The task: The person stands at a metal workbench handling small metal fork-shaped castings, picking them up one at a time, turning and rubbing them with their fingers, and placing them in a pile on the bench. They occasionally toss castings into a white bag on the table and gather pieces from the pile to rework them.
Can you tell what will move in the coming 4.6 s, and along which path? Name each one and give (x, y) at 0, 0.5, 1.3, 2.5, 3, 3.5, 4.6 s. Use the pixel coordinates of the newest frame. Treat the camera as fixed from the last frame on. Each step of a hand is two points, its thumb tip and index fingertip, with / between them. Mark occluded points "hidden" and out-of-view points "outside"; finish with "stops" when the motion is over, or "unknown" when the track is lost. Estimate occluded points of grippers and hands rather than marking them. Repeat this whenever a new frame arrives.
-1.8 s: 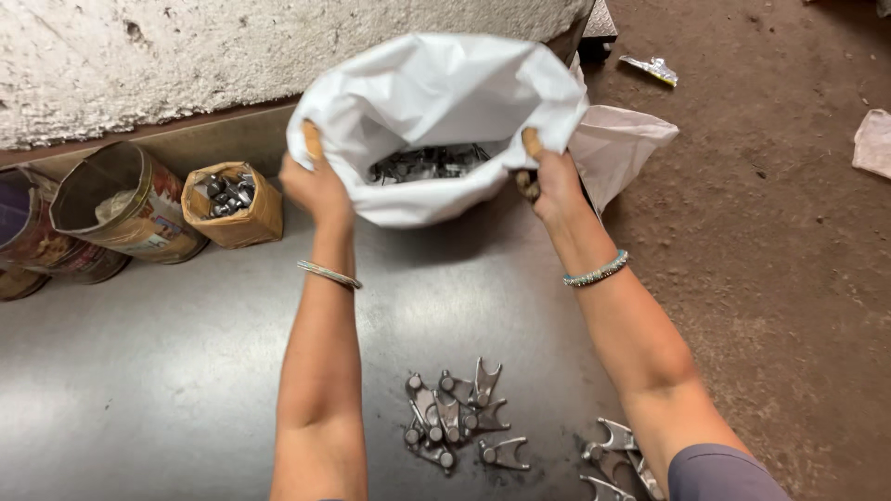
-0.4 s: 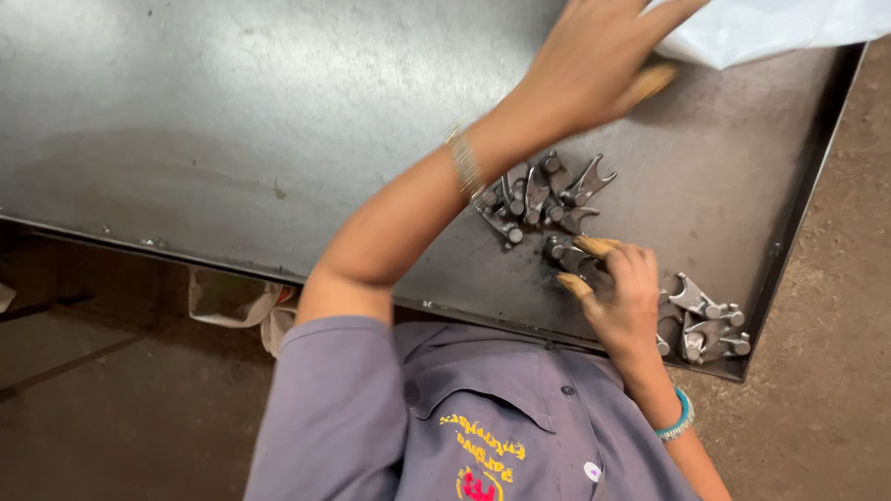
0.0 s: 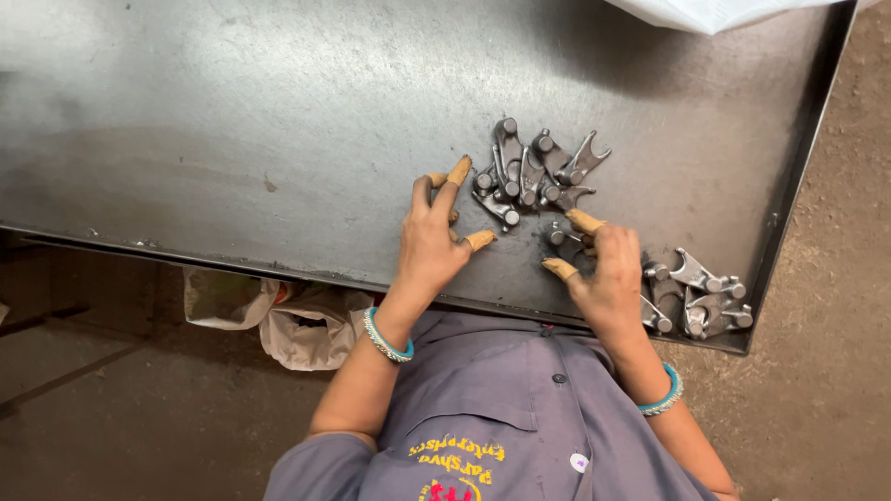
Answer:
metal fork casting: (565, 241) (560, 242) (587, 244) (496, 181) (504, 188) (501, 207) hidden
metal fork casting: (582, 160) (582, 160) (582, 160) (611, 145) (607, 146) (529, 225) hidden
left hand: (492, 235)/(468, 160) (514, 216)/(517, 162) (556, 244)/(558, 236) (473, 175)/(489, 174) (484, 172)/(508, 177) (510, 207)/(515, 193) (136, 299)/(158, 289)
right hand: (549, 264)/(574, 219) (550, 247)/(564, 229) (608, 242)/(609, 211) (592, 154)/(630, 136) (594, 161)/(636, 141) (519, 237)/(547, 206) (506, 216)/(520, 195)

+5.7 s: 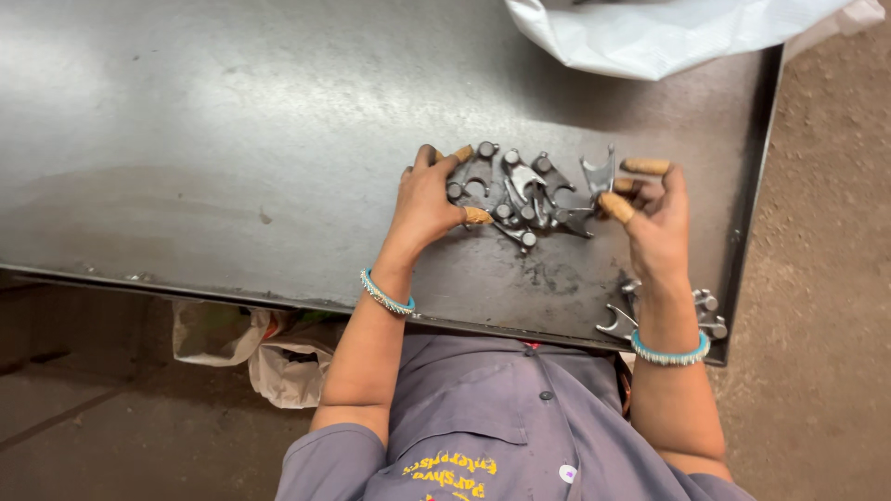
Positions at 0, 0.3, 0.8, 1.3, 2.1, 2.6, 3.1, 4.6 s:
metal fork casting: (600, 178) (585, 237) (595, 240) (539, 271) (513, 266) (511, 273) (516, 274) (452, 223)
metal fork casting: (572, 218) (572, 218) (572, 218) (572, 218) (586, 252) (580, 255) (554, 271) hidden
metal fork casting: (517, 235) (517, 235) (517, 235) (517, 235) (517, 235) (517, 235) (517, 235) (611, 244)
metal fork casting: (459, 193) (471, 201) (489, 223) (496, 226) stops
left hand: (482, 218)/(462, 151) (491, 217)/(471, 168) (492, 226)/(479, 187) (508, 235)/(545, 247) (541, 266)/(546, 251) (538, 264)/(543, 258) (515, 237)/(547, 253) (468, 234)/(475, 211)
right hand: (603, 196)/(630, 166) (597, 259)/(617, 231) (621, 257)/(599, 237) (580, 266)/(576, 252) (612, 266)/(627, 233) (603, 265)/(598, 238) (560, 295)/(576, 265) (595, 261)/(618, 246)

